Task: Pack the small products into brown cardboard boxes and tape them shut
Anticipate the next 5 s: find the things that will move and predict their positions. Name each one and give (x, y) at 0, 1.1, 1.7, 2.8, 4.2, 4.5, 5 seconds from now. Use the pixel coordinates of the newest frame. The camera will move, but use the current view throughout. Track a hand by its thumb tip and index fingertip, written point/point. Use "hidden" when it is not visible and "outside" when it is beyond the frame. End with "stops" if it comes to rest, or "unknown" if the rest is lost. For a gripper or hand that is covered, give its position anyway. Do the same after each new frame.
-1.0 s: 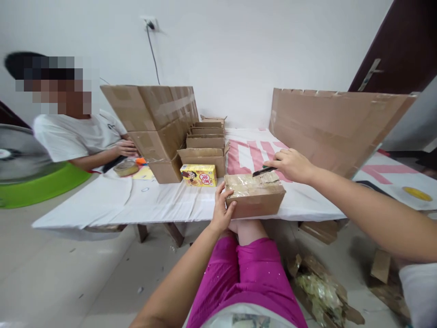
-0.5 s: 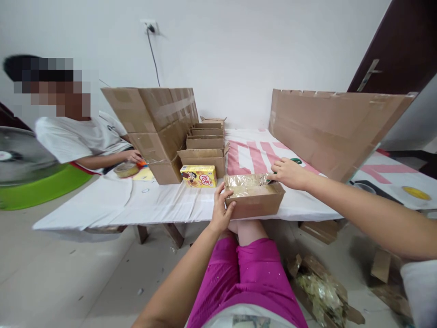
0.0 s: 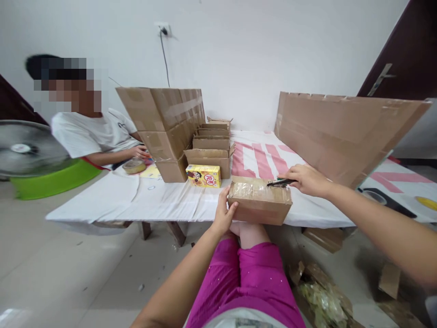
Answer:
dark utility knife: (283, 182) (263, 184) (280, 184) hidden hidden hidden (300, 205)
left hand: (237, 202)/(231, 188) (238, 202)/(235, 196) (239, 202)/(236, 195) (239, 202)/(237, 189) (239, 202)/(237, 189) (239, 202)/(237, 191) (238, 194)/(234, 200)
right hand: (290, 181)/(278, 177) (271, 180)/(262, 180) (290, 181)/(279, 182) (264, 187)/(265, 182) (260, 186)/(254, 182) (268, 181)/(261, 177) (299, 207)/(297, 200)

